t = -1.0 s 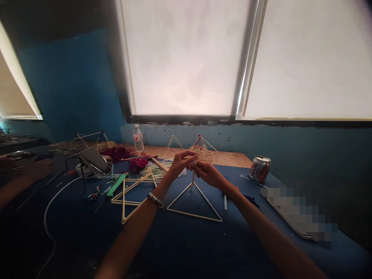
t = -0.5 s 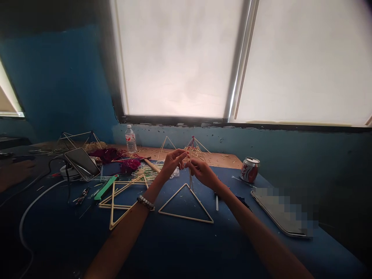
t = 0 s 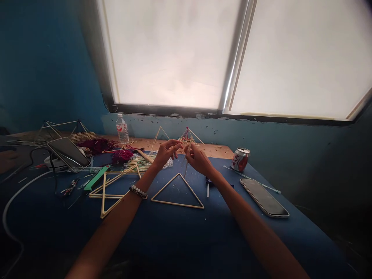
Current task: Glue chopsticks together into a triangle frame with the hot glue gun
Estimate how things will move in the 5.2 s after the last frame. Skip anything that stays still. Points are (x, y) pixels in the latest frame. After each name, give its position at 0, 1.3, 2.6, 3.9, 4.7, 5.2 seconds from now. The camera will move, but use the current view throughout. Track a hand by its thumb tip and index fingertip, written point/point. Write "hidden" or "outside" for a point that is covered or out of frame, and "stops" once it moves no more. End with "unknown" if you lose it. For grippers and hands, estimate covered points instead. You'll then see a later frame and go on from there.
bunch of wooden chopsticks: (188, 158) (191, 157) (206, 146) (215, 144) (209, 145) (201, 149)
left hand: (182, 144)/(182, 145) (185, 147)/(183, 148) (188, 159)/(184, 156) (186, 151)/(185, 154) (181, 144)/(179, 148) (182, 144)/(180, 149)
right hand: (186, 153)/(186, 153) (184, 159)/(192, 164) (205, 136)/(203, 147) (217, 131)/(211, 144) (203, 136)/(201, 148) (195, 140)/(192, 153)

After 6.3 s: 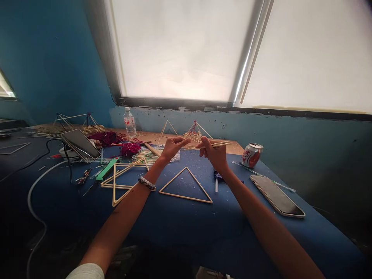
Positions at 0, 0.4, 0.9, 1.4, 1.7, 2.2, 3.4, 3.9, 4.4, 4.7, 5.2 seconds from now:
left hand: (193, 139)/(190, 145) (193, 139)/(189, 144) (192, 141)/(188, 143) (195, 144)/(191, 147) (191, 140)/(188, 142) (186, 136)/(184, 140) (192, 141)/(192, 143) (190, 138)/(189, 142) (192, 140)/(193, 147) stops
right hand: (202, 137)/(196, 148) (208, 134)/(197, 148) (215, 133)/(202, 144) (216, 132)/(202, 143) (217, 132)/(203, 143) (214, 132)/(203, 142) (199, 145)/(194, 142) (197, 144)/(194, 142) (196, 147)/(192, 142) (197, 147)/(192, 143) (194, 147)/(192, 143)

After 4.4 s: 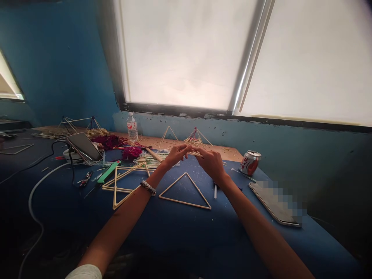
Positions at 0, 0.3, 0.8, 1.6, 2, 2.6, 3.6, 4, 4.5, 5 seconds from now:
left hand: (193, 146)/(193, 153) (193, 147)/(194, 152) (193, 149)/(192, 153) (192, 148)/(193, 152) (193, 151)/(194, 154) (185, 139)/(185, 148) (192, 145)/(190, 152) (193, 147)/(194, 153) (192, 148)/(196, 154) (193, 149)/(193, 147)
right hand: (197, 152)/(192, 148) (197, 153)/(192, 148) (194, 153)/(192, 149) (195, 152)/(194, 151) (195, 152)/(197, 155) (196, 148)/(200, 154) (193, 152)/(192, 152) stops

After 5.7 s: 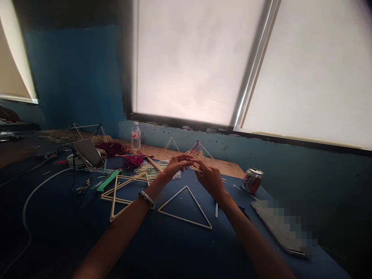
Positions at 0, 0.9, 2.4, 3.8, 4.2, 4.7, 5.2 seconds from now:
bunch of wooden chopsticks: (206, 174) (207, 173) (208, 173) (203, 176) (213, 168) (201, 180) (184, 197)
left hand: (195, 163)/(194, 159) (195, 161)/(196, 158) (195, 161)/(196, 166) (194, 160)/(195, 164) (197, 168)/(198, 171) (191, 156)/(191, 159) (189, 154)/(190, 158)
right hand: (196, 167)/(192, 161) (199, 167)/(193, 163) (198, 163)/(196, 162) (192, 168)/(191, 168) (207, 162)/(205, 162) (185, 177)/(187, 179) (176, 201)/(170, 203)

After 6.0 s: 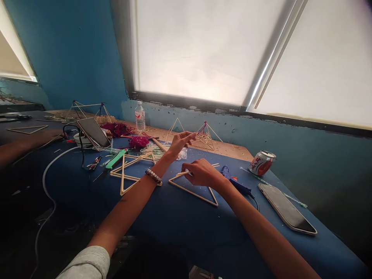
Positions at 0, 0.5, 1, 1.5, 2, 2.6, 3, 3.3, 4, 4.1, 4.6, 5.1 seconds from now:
bunch of wooden chopsticks: (196, 171) (202, 165) (209, 160) (212, 154) (212, 153) (205, 163) (203, 165) (203, 166) (201, 168) (203, 165) (214, 155) (212, 151)
chopstick triangle frame: (196, 186) (199, 183) (199, 183) (199, 183) (199, 183) (199, 183) (206, 180) stops
left hand: (197, 134)/(196, 138) (198, 137)/(196, 142) (197, 145)/(195, 150) (199, 143)/(195, 148) (202, 144)/(200, 147) stops
right hand: (187, 172)/(183, 172) (191, 165)/(186, 165) (198, 157)/(192, 154) (204, 150)/(200, 149) (204, 151)/(202, 150) (195, 162)/(187, 158) (191, 167)/(191, 167) (189, 170)/(194, 172) (189, 171)/(193, 173) (192, 167)/(195, 170) (203, 150)/(201, 150) (200, 148)/(203, 147)

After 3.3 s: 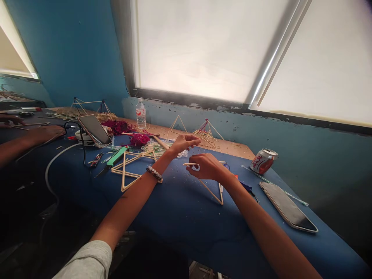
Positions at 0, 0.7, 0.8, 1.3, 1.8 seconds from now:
bunch of wooden chopsticks: (204, 164) (202, 165) (204, 162) (215, 152) (213, 149)
right hand: (189, 168)/(194, 169) (190, 168)/(193, 170) (193, 164)/(196, 167) (204, 148)/(202, 147) (201, 145)/(204, 144)

